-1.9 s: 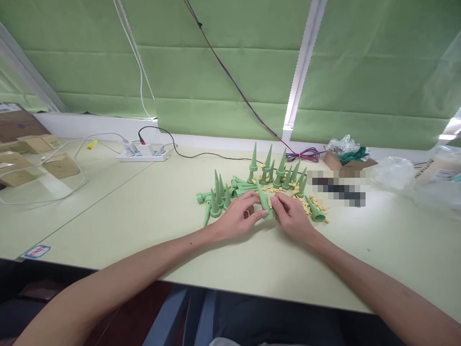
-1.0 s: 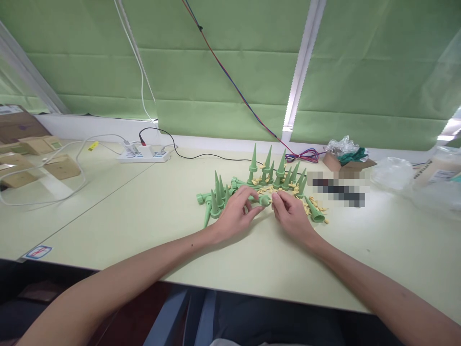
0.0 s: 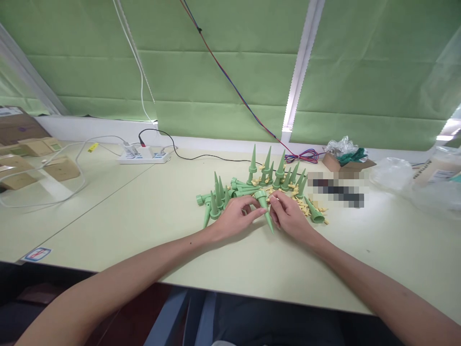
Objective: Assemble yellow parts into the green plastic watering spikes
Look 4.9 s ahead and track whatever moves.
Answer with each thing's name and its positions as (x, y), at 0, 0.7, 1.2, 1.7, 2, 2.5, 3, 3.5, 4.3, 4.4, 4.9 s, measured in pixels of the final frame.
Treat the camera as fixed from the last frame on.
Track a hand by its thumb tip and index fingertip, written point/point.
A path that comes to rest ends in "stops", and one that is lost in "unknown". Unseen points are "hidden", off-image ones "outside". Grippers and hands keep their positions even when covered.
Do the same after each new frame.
left hand: (268, 208)/(260, 215) (267, 208)/(260, 213) (266, 209)/(260, 211) (265, 210)/(261, 210) (264, 209)/(257, 215) (264, 213)/(265, 211) (257, 207)/(261, 201) (259, 197)/(256, 220) (268, 214)/(257, 219) stops
right hand: (270, 197)/(273, 209) (270, 197)/(276, 210) (270, 197)/(277, 210) (272, 197)/(279, 212) (272, 197)/(279, 215) (272, 197)/(283, 219) (271, 197)/(279, 216) (269, 199)/(277, 216) (269, 200)/(277, 216) (269, 200)/(278, 217) (268, 198)/(279, 219)

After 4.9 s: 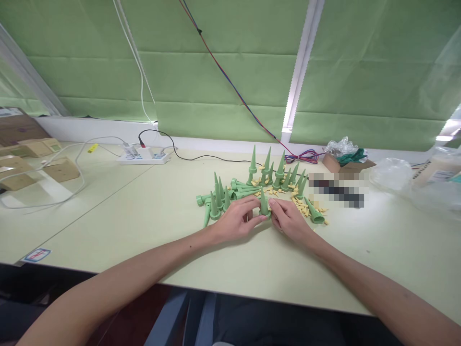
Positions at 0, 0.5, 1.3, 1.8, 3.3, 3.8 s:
left hand: (267, 217)/(257, 221) (267, 216)/(253, 220) (263, 215)/(265, 211) (260, 204)/(258, 204) (268, 213)/(252, 217) (267, 217)/(263, 215)
right hand: (268, 199)/(279, 220) (266, 199)/(276, 219) (267, 199)/(280, 219) (273, 193)/(277, 210) (271, 199)/(278, 223) (272, 199)/(282, 227)

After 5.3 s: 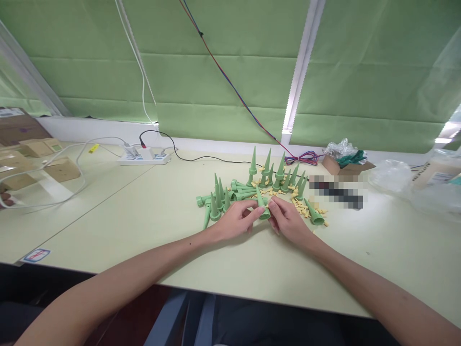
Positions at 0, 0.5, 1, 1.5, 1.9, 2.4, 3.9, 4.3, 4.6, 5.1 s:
left hand: (265, 209)/(253, 221) (268, 214)/(254, 219) (268, 218)/(255, 219) (265, 217)/(264, 215) (263, 209)/(261, 204) (263, 202)/(256, 222) (268, 214)/(256, 217) (267, 216)/(252, 218) (268, 218)/(252, 219) (264, 216)/(263, 213)
right hand: (268, 201)/(275, 217) (268, 201)/(276, 219) (267, 200)/(276, 222) (267, 199)/(277, 228) (275, 194)/(276, 214) (272, 198)/(273, 215) (270, 201)/(275, 217) (270, 200)/(276, 223) (271, 199)/(279, 225) (269, 200)/(280, 229)

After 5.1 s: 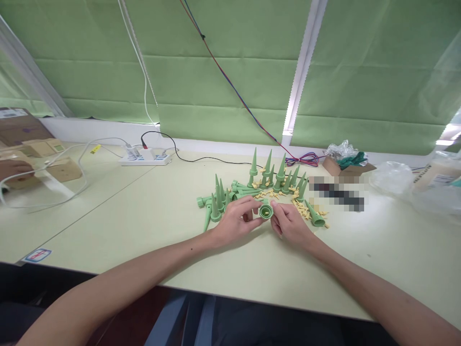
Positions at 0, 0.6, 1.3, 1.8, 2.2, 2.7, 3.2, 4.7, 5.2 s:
left hand: (265, 217)/(264, 214) (257, 217)/(261, 211) (264, 203)/(264, 219) (267, 209)/(258, 220) (268, 212)/(257, 219) (269, 215)/(256, 219) (268, 217)/(256, 219) (262, 202)/(256, 227) (264, 203)/(259, 226)
right hand: (270, 201)/(280, 230) (270, 200)/(277, 225) (268, 203)/(273, 223) (268, 204)/(274, 220) (268, 204)/(274, 220) (267, 204)/(274, 222) (268, 203)/(278, 226) (272, 199)/(274, 218) (270, 203)/(273, 221)

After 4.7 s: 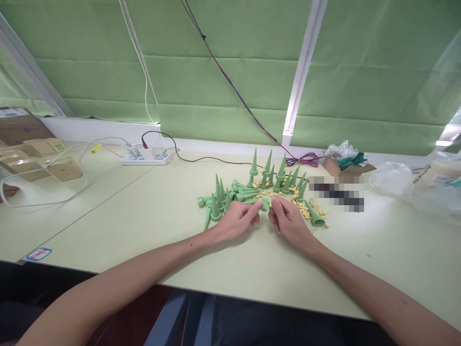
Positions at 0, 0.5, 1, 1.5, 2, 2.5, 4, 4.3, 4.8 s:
green plastic watering spike: (265, 205) (263, 212) (263, 215) (265, 215) (266, 210) (266, 211) (264, 210) (265, 213) (263, 203)
left hand: (262, 202)/(256, 227) (264, 203)/(259, 226) (266, 207)/(256, 224) (268, 216)/(251, 218) (268, 218)/(264, 214) (259, 215)/(263, 209) (265, 218)/(255, 225) (265, 223)/(260, 226) (263, 207)/(256, 219)
right hand: (272, 199)/(274, 218) (270, 203)/(273, 221) (270, 203)/(274, 223) (271, 201)/(276, 227) (271, 201)/(279, 230) (271, 200)/(277, 226) (266, 204)/(276, 224) (265, 204)/(278, 229) (268, 200)/(273, 222)

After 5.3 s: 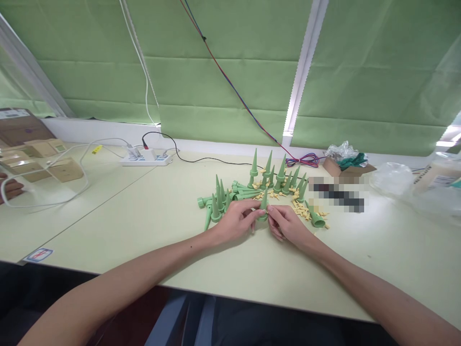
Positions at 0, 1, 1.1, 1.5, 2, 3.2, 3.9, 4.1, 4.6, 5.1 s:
green plastic watering spike: (264, 208) (262, 210) (262, 210) (262, 210) (261, 210) (259, 214) (259, 214) (259, 214) (259, 211) (256, 217)
small yellow valve part: (267, 210) (265, 210) (265, 210) (265, 210) hidden (262, 218) (261, 218) (262, 218) (263, 214) (262, 224)
left hand: (265, 210)/(254, 222) (270, 210)/(260, 220) (270, 211)/(260, 221) (269, 210)/(262, 221) (267, 209)/(264, 220) (267, 206)/(261, 223) (267, 204)/(261, 221) (267, 203)/(260, 221) (266, 203)/(260, 214) (263, 213)/(261, 204)
right hand: (266, 206)/(274, 227) (266, 208)/(276, 228) (266, 209)/(276, 228) (267, 210)/(277, 228) (263, 211)/(278, 223) (259, 219)/(270, 228) (256, 219)/(269, 230) (255, 221)/(270, 230) (257, 216)/(271, 229) (268, 203)/(281, 216)

